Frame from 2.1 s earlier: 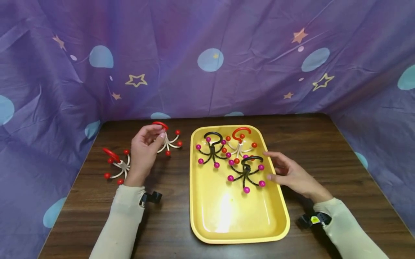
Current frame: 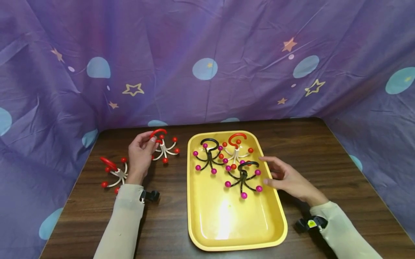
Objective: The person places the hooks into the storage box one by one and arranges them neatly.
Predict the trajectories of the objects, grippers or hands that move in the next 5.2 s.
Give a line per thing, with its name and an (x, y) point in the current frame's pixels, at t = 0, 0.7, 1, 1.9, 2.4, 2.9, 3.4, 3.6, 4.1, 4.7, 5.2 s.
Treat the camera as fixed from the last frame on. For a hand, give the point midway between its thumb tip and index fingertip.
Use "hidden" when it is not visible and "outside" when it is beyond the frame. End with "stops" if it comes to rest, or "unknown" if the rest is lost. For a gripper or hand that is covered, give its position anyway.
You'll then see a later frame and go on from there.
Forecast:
red and white multi-prong hook: (163, 147) (163, 143) (163, 142) (173, 147) (185, 153) (200, 163) (209, 173) (209, 175) (210, 180) stops
left hand: (162, 135) (160, 132) (160, 132) (167, 134) (179, 140) (196, 149) (208, 159) (208, 161) (212, 166) stops

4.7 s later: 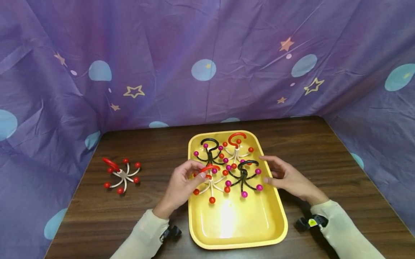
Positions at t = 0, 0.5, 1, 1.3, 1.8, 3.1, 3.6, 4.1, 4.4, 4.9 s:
left hand: (212, 170) (212, 169) (207, 165) (201, 162) (183, 155) (127, 146) (110, 150) (114, 154) (117, 156) (116, 160)

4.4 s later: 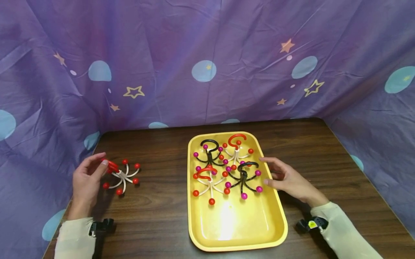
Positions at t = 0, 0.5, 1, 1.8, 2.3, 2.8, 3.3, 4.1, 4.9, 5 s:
red and white multi-prong hook: (121, 175) (121, 175) (124, 173) (135, 173) (144, 175) (158, 179) (170, 190) (210, 200) (241, 209) (243, 208)
left hand: (116, 157) (116, 161) (117, 162) (127, 160) (133, 160) (147, 163) (161, 169) (206, 180) (244, 195) (246, 195)

